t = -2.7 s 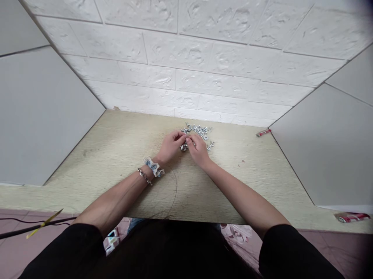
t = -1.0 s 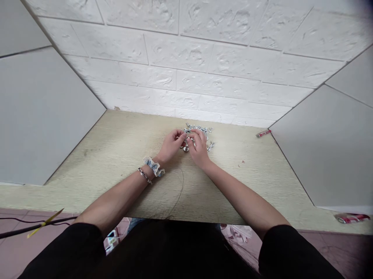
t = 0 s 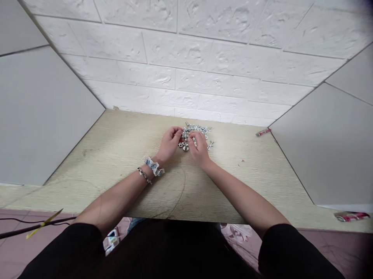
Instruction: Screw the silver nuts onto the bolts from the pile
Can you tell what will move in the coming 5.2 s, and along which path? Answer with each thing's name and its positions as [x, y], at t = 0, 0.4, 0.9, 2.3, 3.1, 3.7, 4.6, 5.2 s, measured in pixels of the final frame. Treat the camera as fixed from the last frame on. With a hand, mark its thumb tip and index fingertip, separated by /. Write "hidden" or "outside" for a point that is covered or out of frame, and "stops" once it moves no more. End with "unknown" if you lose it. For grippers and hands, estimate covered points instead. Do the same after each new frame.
left hand: [182, 130]/[183, 131] [187, 133]/[185, 134] [189, 134]/[187, 136] [186, 132]/[184, 133] [189, 134]/[187, 136] [188, 136]/[187, 138] [190, 134]/[187, 137] [187, 133]/[186, 132]

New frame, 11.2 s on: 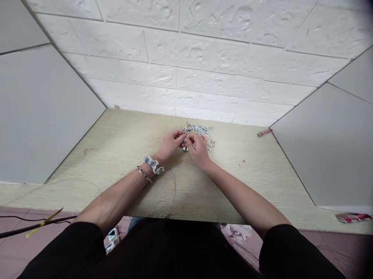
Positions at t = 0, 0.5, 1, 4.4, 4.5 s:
silver bolt: [186, 136] [185, 137] [185, 136] [178, 131] [176, 129]
left hand: [188, 136]/[187, 136] [188, 136]/[187, 136] [187, 135]/[186, 136] [177, 130]/[176, 128] [172, 128]/[172, 125]
right hand: [186, 139]/[186, 143] [187, 143]/[184, 146] [187, 144]/[184, 146] [224, 121]/[216, 118] [215, 128]/[210, 125]

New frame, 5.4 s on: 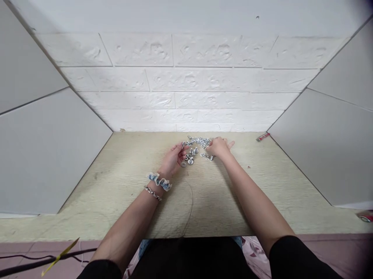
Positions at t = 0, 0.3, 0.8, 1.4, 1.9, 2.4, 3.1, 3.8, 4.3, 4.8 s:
silver bolt: [184, 146] [191, 149] [193, 152] [189, 151] [189, 150] [192, 150] [192, 150] [193, 151] [194, 152] [196, 152]
small silver nut: hidden hidden hidden hidden [204, 153] [194, 150] stops
left hand: [183, 143]/[185, 145] [190, 147]/[190, 145] [195, 151]/[198, 148] [188, 149]/[191, 146] [187, 150]/[188, 147] [198, 152]/[198, 149] [197, 152]/[198, 148] [196, 156]/[201, 157] [195, 154]/[198, 149] [198, 158]/[203, 157]
right hand: [209, 147]/[208, 147] [199, 148]/[199, 144] [195, 155]/[193, 150] [202, 149]/[198, 147] [205, 154]/[204, 157] [196, 149]/[192, 148] [196, 150]/[192, 148] [195, 149]/[200, 160] [196, 153]/[200, 163] [197, 147]/[199, 150]

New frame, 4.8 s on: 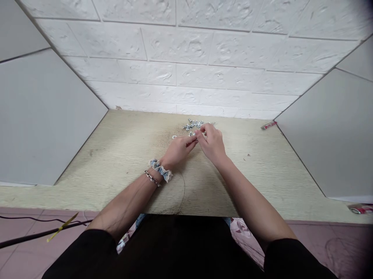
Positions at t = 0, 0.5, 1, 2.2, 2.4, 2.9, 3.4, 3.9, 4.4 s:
left hand: [197, 142]/[201, 142] [190, 136]/[194, 133] [190, 138]/[195, 136] [192, 137]/[195, 133] [191, 136]/[194, 132] stops
right hand: [196, 130]/[198, 134] [195, 134]/[187, 130] [192, 137]/[188, 135] [195, 132]/[196, 143] [195, 134]/[192, 136] [192, 136]/[189, 134] [193, 134]/[197, 145] [195, 136]/[188, 132] [192, 136]/[189, 133]

